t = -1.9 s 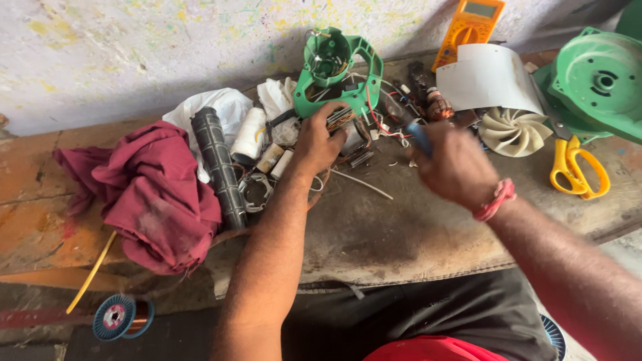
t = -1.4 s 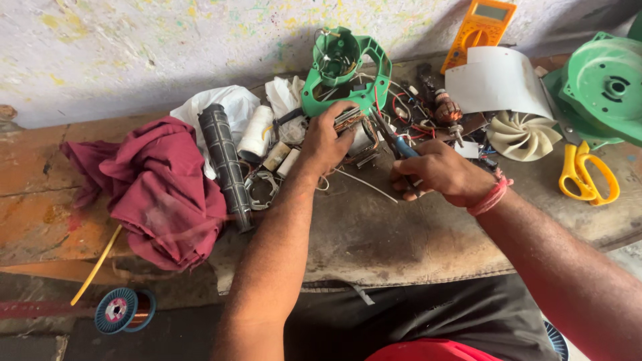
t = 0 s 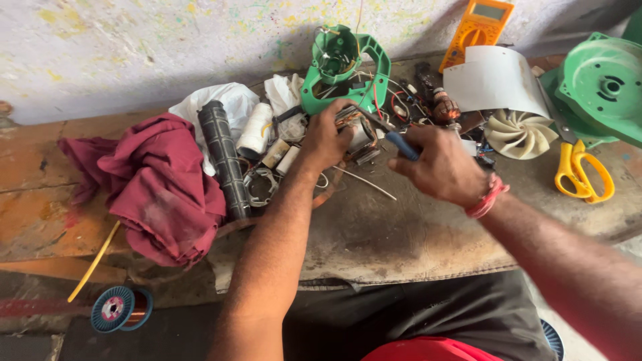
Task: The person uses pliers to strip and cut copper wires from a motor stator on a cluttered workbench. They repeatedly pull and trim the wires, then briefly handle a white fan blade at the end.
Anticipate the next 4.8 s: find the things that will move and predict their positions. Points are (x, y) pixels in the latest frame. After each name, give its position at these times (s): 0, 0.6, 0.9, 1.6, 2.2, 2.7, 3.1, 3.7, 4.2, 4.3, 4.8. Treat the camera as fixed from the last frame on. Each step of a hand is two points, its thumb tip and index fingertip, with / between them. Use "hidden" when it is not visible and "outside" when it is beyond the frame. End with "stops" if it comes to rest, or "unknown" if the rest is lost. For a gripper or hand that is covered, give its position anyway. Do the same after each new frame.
blue-handled pliers: (391, 134) (403, 123) (385, 135) (387, 130) (377, 135) (382, 136) (375, 143) (410, 139) (420, 103) (424, 98) (429, 116)
metal motor stator with copper windings: (358, 135) (361, 132) (355, 133) (356, 133) (357, 135) (352, 134) (345, 128) (357, 134) stops
long strand of copper wire: (241, 225) (218, 202) (215, 207) (215, 215) (225, 215) (223, 232) (219, 243) (265, 285) (300, 289) stops
right hand: (392, 164)/(409, 162) (421, 147)/(426, 134) (405, 163)/(406, 149) (400, 157)/(407, 142) (388, 158)/(403, 151) (383, 143)/(391, 160) (386, 142)/(382, 162) (412, 161)/(424, 153) (457, 111)/(451, 92) (453, 109)/(448, 89) (455, 123)/(446, 108)

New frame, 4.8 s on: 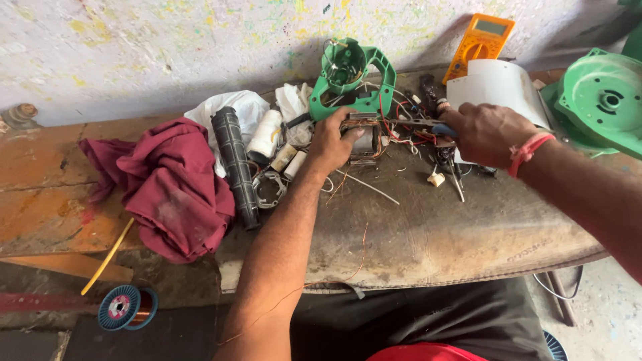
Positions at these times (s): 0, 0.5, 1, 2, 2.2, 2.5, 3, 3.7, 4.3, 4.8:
blue-handled pliers: (432, 126) (426, 116) (415, 121) (404, 134) (397, 177) (414, 194) (463, 233) (402, 181) stops
metal motor stator with copper windings: (363, 139) (361, 141) (361, 140) (362, 141) (360, 140) (362, 142) (341, 112) (355, 133) (363, 144) (359, 139)
long strand of copper wire: (306, 285) (303, 284) (303, 284) (304, 275) (305, 271) (305, 281) (312, 289) (316, 297) (328, 309) (325, 309)
left hand: (361, 131)/(354, 111) (361, 130)/(356, 115) (359, 131)/(355, 115) (337, 113)/(355, 109) (352, 120)/(357, 114) (357, 130)/(357, 115) (328, 104)/(325, 97) (348, 120)/(344, 108) (353, 133)/(352, 120) (345, 129)/(348, 117)
right hand: (457, 133)/(449, 119) (450, 134)/(462, 126) (429, 141)/(445, 134) (407, 159)/(425, 168) (403, 197)/(419, 194) (419, 216)/(431, 205) (468, 254)/(477, 240) (405, 189)/(416, 167) (358, 99)/(359, 92) (373, 176)/(348, 93)

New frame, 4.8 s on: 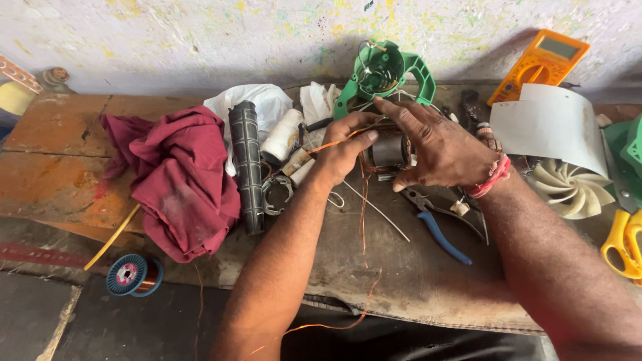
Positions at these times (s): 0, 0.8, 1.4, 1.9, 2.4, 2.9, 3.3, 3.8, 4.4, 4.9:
metal motor stator with copper windings: (386, 149) (387, 150) (382, 149) (384, 149) (385, 157) (379, 164) (381, 160) (389, 163) (374, 165) (380, 166)
long strand of copper wire: (321, 326) (323, 319) (293, 319) (243, 289) (281, 305) (297, 318) (316, 307) (331, 274) (329, 283) (326, 285)
left hand: (373, 134)/(378, 120) (376, 167)/(361, 162) (352, 167)/(346, 152) (340, 161)/(336, 154) (378, 163)/(371, 121) (378, 124)/(369, 137) (393, 162)/(385, 138) (385, 165)/(377, 130) (379, 157)/(384, 150) (388, 165)/(386, 141)
right hand: (396, 194)/(380, 97) (396, 184)/(370, 110) (387, 184)/(370, 114) (391, 181)/(375, 113) (392, 193)/(374, 115) (388, 165)/(384, 97) (378, 226)/(360, 223) (386, 162)/(378, 162) (364, 158)/(367, 167) (390, 183)/(388, 188)

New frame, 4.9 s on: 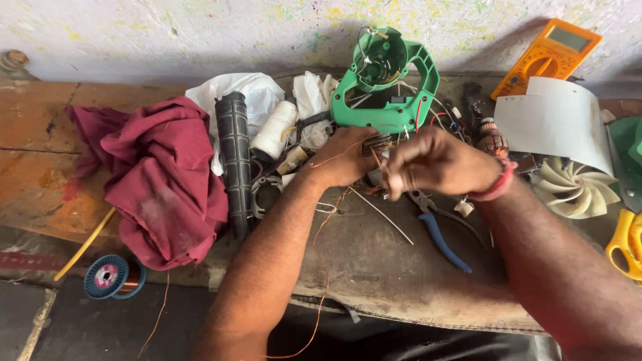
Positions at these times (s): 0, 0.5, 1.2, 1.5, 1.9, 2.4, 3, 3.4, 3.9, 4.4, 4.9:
blue-handled pliers: (429, 209) (429, 209) (429, 209) (429, 209) (429, 209) (429, 209) (429, 209) (429, 209) (429, 209) (429, 209) (447, 211)
metal motor stator with copper windings: (379, 163) (380, 165) (376, 162) (382, 162) (386, 162) (381, 157) (382, 150) (383, 152) (393, 167) (387, 167) (388, 168)
long strand of copper wire: (324, 296) (324, 300) (327, 303) (331, 309) (329, 310) (325, 314) (225, 163) (220, 165) (226, 263) (234, 298) (234, 298)
left hand: (386, 162)/(384, 136) (386, 163)/(379, 143) (380, 157)/(384, 142) (386, 156)/(387, 147) (385, 145)/(387, 130) (382, 140)/(383, 122) (390, 157)/(383, 130) (392, 154)/(375, 120) (398, 159)/(390, 119) (388, 157)/(383, 129) (383, 143)/(385, 124)
right hand: (393, 184)/(390, 189) (395, 149)/(387, 151) (372, 172)/(379, 163) (385, 162)/(391, 159) (392, 144)/(400, 141) (355, 243)/(325, 224) (375, 184)/(369, 187) (388, 179)/(378, 188) (379, 249)/(375, 253) (424, 269)/(431, 245) (452, 234)/(466, 214)

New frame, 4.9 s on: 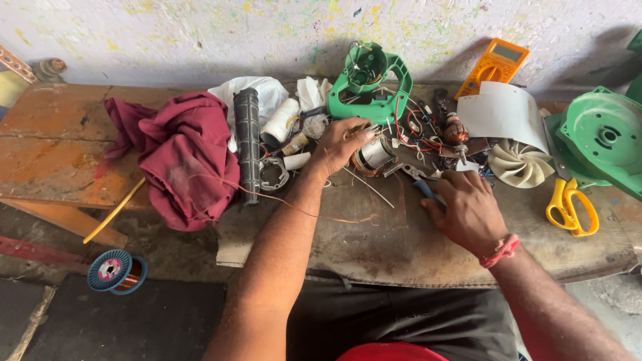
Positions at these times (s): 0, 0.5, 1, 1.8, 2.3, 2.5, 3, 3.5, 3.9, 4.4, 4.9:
blue-handled pliers: (420, 179) (435, 191) (437, 191) (444, 186) (421, 154) (420, 151) (415, 152) (414, 153) (408, 153) (413, 154) (402, 161)
left hand: (370, 135)/(370, 125) (355, 118)/(366, 124) (368, 131)/(373, 129) (365, 139)/(368, 121) stops
right hand: (426, 201)/(435, 186) (437, 212)/(460, 203) (451, 217)/(455, 199) (458, 213)/(457, 199) (427, 182)/(426, 187) (432, 179)/(427, 180) (416, 178)/(428, 184) (413, 178)/(425, 185) (410, 168)/(410, 185) (417, 176)/(418, 184) (414, 185)/(416, 174)

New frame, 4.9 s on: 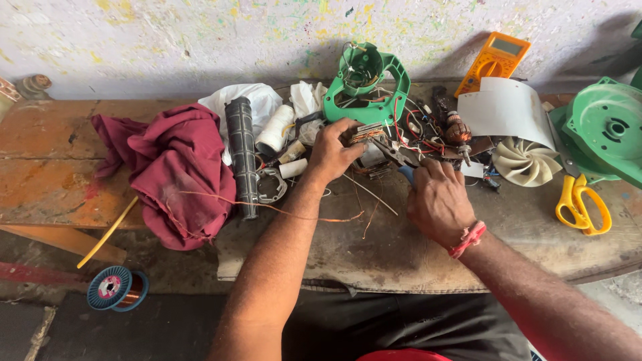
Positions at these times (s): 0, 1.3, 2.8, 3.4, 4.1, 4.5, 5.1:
right hand: (416, 189)/(417, 177) (409, 180)/(418, 178) (409, 196)/(417, 180) (408, 183)/(420, 176) (402, 187)/(415, 176) (402, 174)/(406, 185) (392, 185)/(404, 184)

